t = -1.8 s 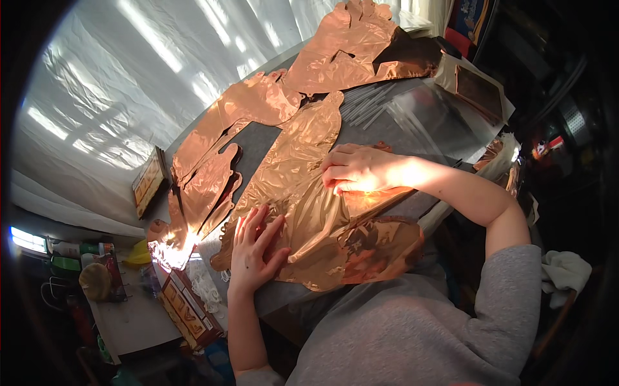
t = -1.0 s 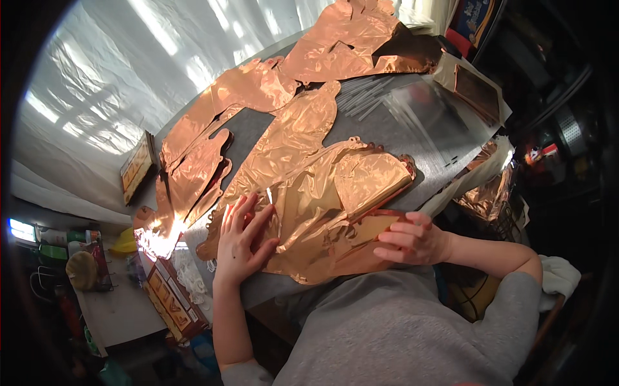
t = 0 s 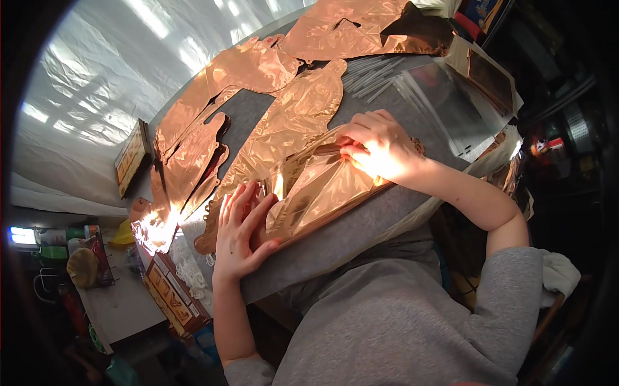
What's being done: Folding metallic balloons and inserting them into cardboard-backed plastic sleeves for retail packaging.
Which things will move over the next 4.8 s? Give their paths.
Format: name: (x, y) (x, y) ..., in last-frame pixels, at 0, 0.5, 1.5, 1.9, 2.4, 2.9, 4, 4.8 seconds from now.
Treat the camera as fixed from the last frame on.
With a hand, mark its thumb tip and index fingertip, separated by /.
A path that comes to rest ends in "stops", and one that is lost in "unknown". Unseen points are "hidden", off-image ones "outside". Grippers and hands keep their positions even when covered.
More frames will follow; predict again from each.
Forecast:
copper foil letter balloons (stacked set): (305, 181) (308, 182) (289, 180) (287, 186) (291, 176) (283, 180) (289, 190) (294, 191)
left hand: (283, 241)/(269, 196) (286, 240)/(271, 198) (343, 245)/(317, 199) (333, 247)/(302, 208) (344, 254)/(301, 209) (351, 258)/(303, 209) (353, 258)/(298, 206) (293, 210)/(255, 180)
right hand: (346, 149)/(344, 138) (343, 219)/(326, 175) (352, 201)/(338, 163) unknown

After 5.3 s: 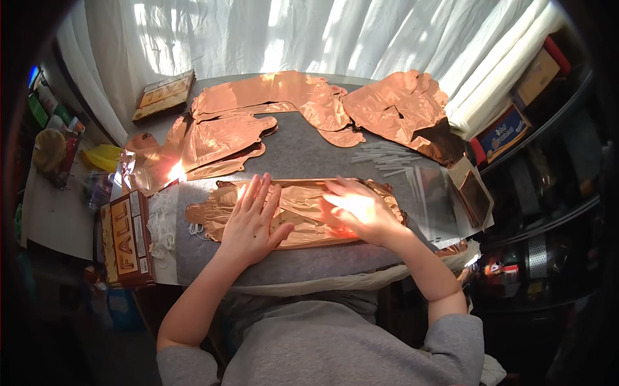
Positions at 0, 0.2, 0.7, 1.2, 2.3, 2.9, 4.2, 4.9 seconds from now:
copper foil letter balloons (stacked set): (300, 212) (298, 213) (302, 211) (287, 215) (286, 225) (368, 201) (344, 212) (353, 211)
FALL printed cardboard backing card: (125, 238) (125, 238) (125, 238) (125, 238) (107, 231) (292, 221) stops
left hand: (291, 227)/(276, 186) (290, 225)/(276, 185) (291, 224)/(276, 183) (274, 206)/(255, 175) (108, 274)/(101, 266) (298, 263)/(307, 234) (307, 259)/(298, 214) (301, 259)/(295, 214)
right hand: (331, 213)/(324, 193) (294, 224)/(294, 182) (343, 211)/(360, 171) (312, 225)/(320, 182) (324, 238)/(323, 186) (331, 222)/(322, 192) (379, 196)/(388, 177) (364, 195)/(369, 190)

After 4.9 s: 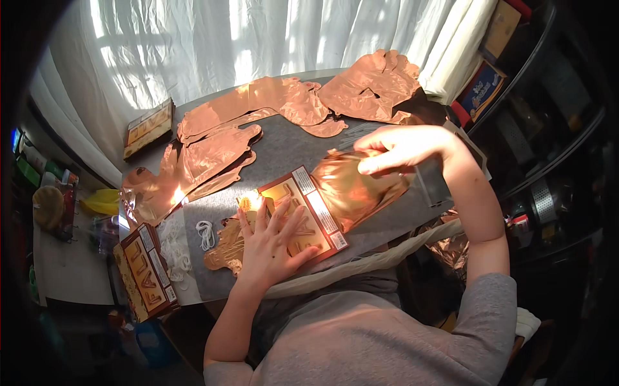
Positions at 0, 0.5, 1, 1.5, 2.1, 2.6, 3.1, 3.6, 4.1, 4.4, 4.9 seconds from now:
copper foil letter balloons (stacked set): (353, 188) (278, 224) (275, 230) (275, 232) (275, 232) (276, 232) (233, 253) (233, 253) (253, 241) (251, 247) (248, 247)
FALL printed cardboard backing card: (298, 217) (294, 183) (280, 188) (280, 188) (302, 252) (188, 303) (289, 228) (317, 200) (305, 216) stops
left hand: (316, 251)/(301, 209) (317, 246)/(315, 227) (293, 264)/(279, 233) (287, 262)/(269, 236) (287, 282)/(292, 277) (139, 348)/(135, 343) (290, 277)/(292, 280) (279, 275)/(274, 270) (276, 276)/(272, 271) (275, 286)/(268, 277) (241, 290)/(244, 270)
right hand: (362, 176)/(365, 171) (309, 217)/(306, 181) (307, 223)/(303, 185) (304, 227)/(297, 191) unknown

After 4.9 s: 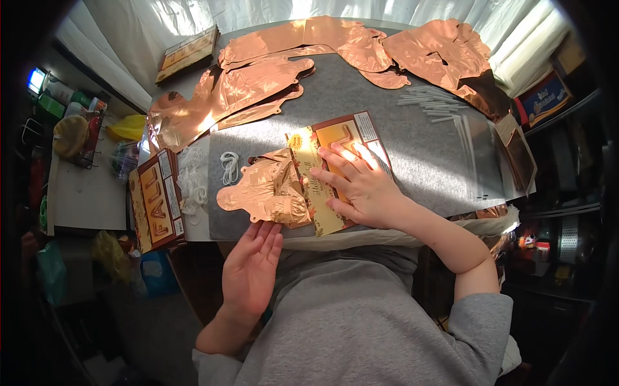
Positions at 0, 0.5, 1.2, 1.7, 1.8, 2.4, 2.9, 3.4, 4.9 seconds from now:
copper foil letter balloons (stacked set): (271, 191) (267, 187) (266, 186) (267, 185) (272, 181) (324, 170) (330, 172) (337, 169) (368, 208)
FALL printed cardboard backing card: (338, 171) (338, 172) (340, 171) (339, 172) (338, 172) (347, 158) (346, 153) (378, 193) (438, 165)
left hand: (253, 238)/(261, 215) (284, 206)/(272, 188) (281, 206)/(271, 186) (283, 201)/(274, 184) (296, 214)/(288, 193) (323, 202)/(317, 169) (333, 200)/(331, 151) (333, 198)/(332, 150) (330, 192)/(331, 187)

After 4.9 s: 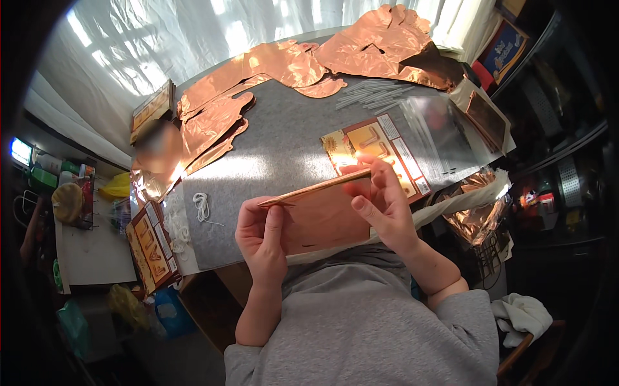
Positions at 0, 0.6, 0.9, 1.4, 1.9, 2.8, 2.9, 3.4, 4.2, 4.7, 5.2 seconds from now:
copper foil letter balloons (stacked set): (319, 214) (314, 211) (317, 211) (416, 181) (477, 168) (421, 179) (408, 184) (294, 199) (314, 165) (298, 195) (300, 197)
FALL printed cardboard backing card: (375, 156) (375, 156) (375, 156) (359, 165) (289, 244) (269, 166) stops
left hand: (276, 209)/(276, 204) (265, 200)/(268, 205) (263, 200)/(268, 209) (339, 217)/(344, 186) (264, 229)/(262, 200) (242, 197)/(245, 186) (274, 196)/(277, 184) (276, 209)/(254, 177) (289, 202)/(289, 185) (288, 205)/(261, 173) (292, 205)/(268, 175)
right hand: (352, 191)/(348, 170) (348, 176)/(347, 176) (350, 181)/(348, 185) (456, 155)/(450, 147) (518, 163)/(511, 153) (458, 151)/(448, 144) (439, 148)/(430, 144) (303, 161)/(308, 166) (345, 135)/(330, 140) (302, 157)/(307, 167) (315, 168)/(317, 161)

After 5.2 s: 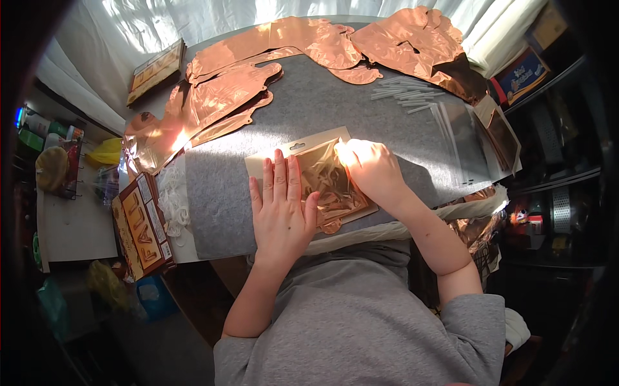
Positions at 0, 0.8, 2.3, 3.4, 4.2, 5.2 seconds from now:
copper foil letter balloons (stacked set): (321, 185) (310, 187) (316, 204) (313, 203) (306, 213) (330, 237)
FALL printed cardboard backing card: (305, 150) (305, 150) (322, 187) (318, 188) (304, 197) (329, 226)
clear plastic sleeve: hidden (463, 139) (464, 142) (458, 140) (424, 141) (348, 138)
left hand: (312, 193)/(289, 157) (315, 195)/(290, 160) (305, 237)/(302, 187) (308, 237)/(304, 185) (307, 240)/(297, 194) (311, 265)/(333, 224)
right hand: (340, 157)/(343, 149) (315, 195)/(314, 148) (463, 155)/(469, 147) (462, 150)/(466, 153) (429, 166)/(432, 158) (363, 187)/(349, 174)

